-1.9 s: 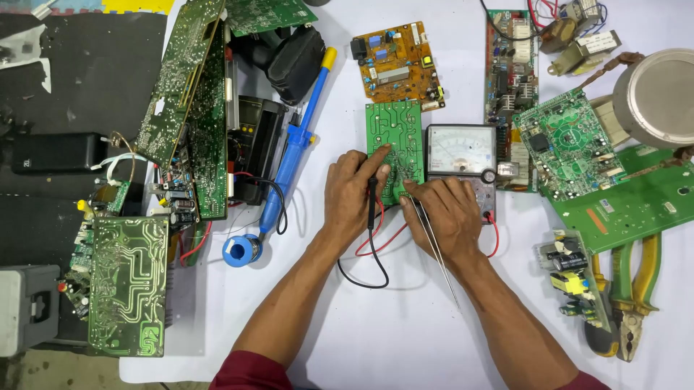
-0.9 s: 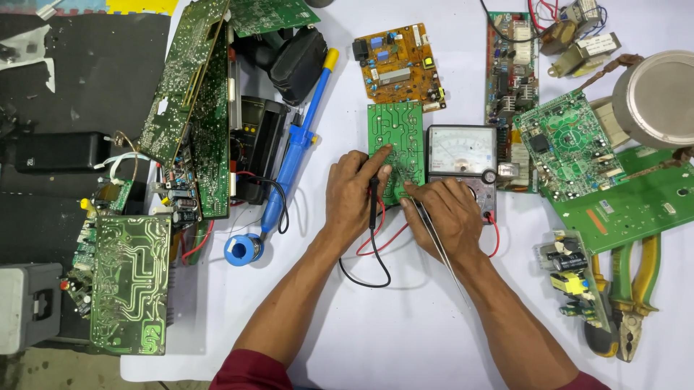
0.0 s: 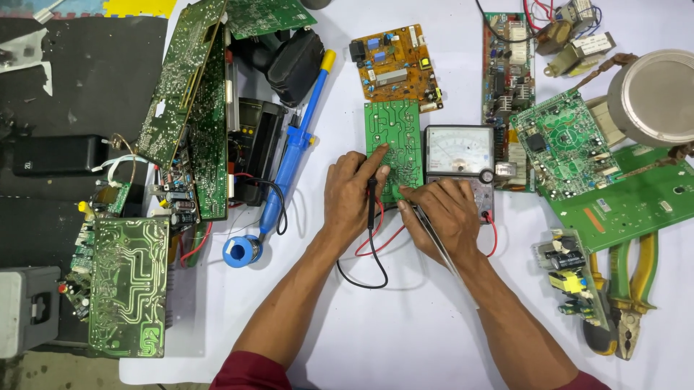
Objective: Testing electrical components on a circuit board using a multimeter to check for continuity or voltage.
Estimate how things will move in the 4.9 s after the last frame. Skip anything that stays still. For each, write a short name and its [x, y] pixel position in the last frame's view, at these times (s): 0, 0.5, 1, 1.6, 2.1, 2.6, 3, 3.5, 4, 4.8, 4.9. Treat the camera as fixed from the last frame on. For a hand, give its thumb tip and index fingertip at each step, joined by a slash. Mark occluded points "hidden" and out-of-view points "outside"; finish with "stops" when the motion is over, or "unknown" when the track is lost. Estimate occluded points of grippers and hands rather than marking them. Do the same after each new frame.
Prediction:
long metal tweezers: [439, 245] [444, 243] [455, 242] [451, 242] [460, 248] [455, 244] [458, 241] [448, 241] [454, 243] [449, 242] [443, 245]
black multimeter probe: [371, 202] [371, 201] [371, 202] [369, 190] [378, 186] stops
red multimeter probe: [381, 208] [381, 208] [380, 208] [362, 188] [371, 187] stops
left hand: [384, 168]/[386, 146] [384, 168]/[386, 145] [385, 168]/[386, 145] [366, 158]/[366, 156] [365, 160]/[362, 170] stops
right hand: [401, 200]/[401, 197] [405, 198]/[404, 197] [415, 195]/[416, 201] [412, 193]/[413, 197] [410, 204]/[411, 208] [410, 200]/[409, 202] [409, 200]/[407, 200] [402, 201]/[405, 202] [404, 203]/[406, 205] [400, 207]/[412, 213] [397, 209]/[411, 217]

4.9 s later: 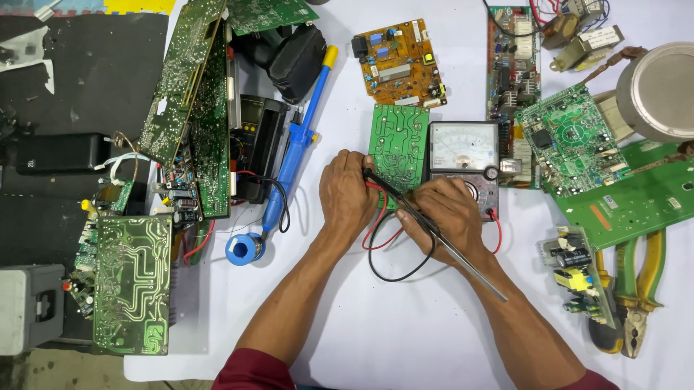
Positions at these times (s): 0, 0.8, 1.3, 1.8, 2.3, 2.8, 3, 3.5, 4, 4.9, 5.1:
long metal tweezers: [447, 245] [443, 248] [447, 245] [443, 246] [450, 245] [444, 246] [465, 235] [523, 277] [511, 237] stops
black multimeter probe: [383, 184] [383, 184] [383, 185] [383, 184] [383, 185] [383, 185] [383, 184] [350, 185] [396, 217] [435, 194] [436, 195]
red multimeter probe: [374, 186] [373, 186] [374, 186] [374, 186] [374, 187] [374, 187] [373, 185] [385, 202] [399, 223] [349, 185] [350, 181]
left hand: [368, 159]/[364, 171] [368, 159]/[365, 172] [368, 160]/[364, 171] [368, 159]/[365, 171] [368, 159]/[365, 171] [368, 159]/[366, 172] [367, 157]/[364, 170] [350, 154]/[355, 164] [389, 171]/[381, 185] [366, 159]/[360, 164] [379, 166]/[366, 165]
right hand: [399, 208]/[414, 216] [399, 208]/[414, 215] [402, 204]/[413, 213] [401, 206]/[411, 211] [402, 209]/[413, 216] [397, 211]/[410, 217] [415, 194]/[416, 189] [512, 227]/[519, 219] [438, 235]/[441, 203] [423, 183]/[421, 169] [419, 184]/[419, 175]

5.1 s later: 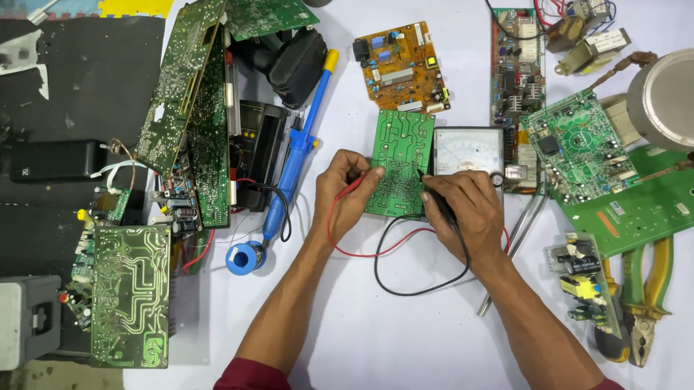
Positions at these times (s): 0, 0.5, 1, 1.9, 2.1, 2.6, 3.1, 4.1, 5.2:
black multimeter probe: [440, 202] [436, 211] [435, 218] [437, 221] [437, 224] [437, 222] [436, 225] [436, 218] [442, 212]
red multimeter probe: [351, 186] [356, 191] [354, 189] [362, 193] [362, 192] [364, 196] [364, 188] stops
left hand: [381, 171]/[367, 170] [385, 194]/[384, 185] [388, 194]/[385, 186] [394, 197]/[393, 187] [396, 196]/[393, 186] [395, 200]/[392, 191] [394, 190]/[393, 180] stops
right hand: [422, 190]/[423, 181] [419, 197]/[418, 194] [418, 207]/[416, 206] [420, 203]/[418, 201] [420, 206]/[418, 204] [419, 204]/[417, 203] [416, 206]/[416, 206] [418, 196]/[419, 196] [427, 188]/[428, 190]

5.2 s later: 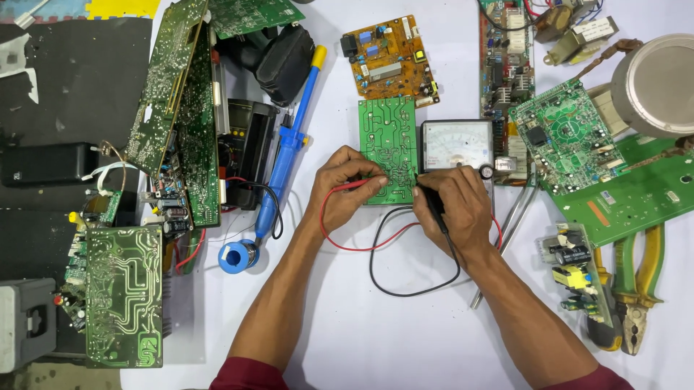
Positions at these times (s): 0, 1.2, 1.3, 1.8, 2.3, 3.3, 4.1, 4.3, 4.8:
black multimeter probe: [432, 206] [423, 217] [423, 215] [423, 210] [420, 220] [419, 211] [420, 212] [421, 209] [419, 217]
red multimeter probe: [350, 185] [353, 184] [352, 183] [350, 184] [347, 184] [341, 179] stops
left hand: [386, 182]/[382, 174] [388, 181]/[384, 172] [388, 181]/[383, 172] [387, 182]/[382, 176] [381, 180]/[374, 175] [376, 179]/[369, 175] [374, 177]/[369, 173] [374, 180]/[369, 176] [372, 173]/[367, 171]
right hand: [417, 183]/[418, 185] [406, 197]/[408, 194] [407, 194]/[408, 191] [408, 191]/[408, 184] [402, 204]/[397, 197] [401, 196]/[399, 183] [404, 194]/[402, 185] [404, 192]/[404, 184] [404, 201]/[402, 193]

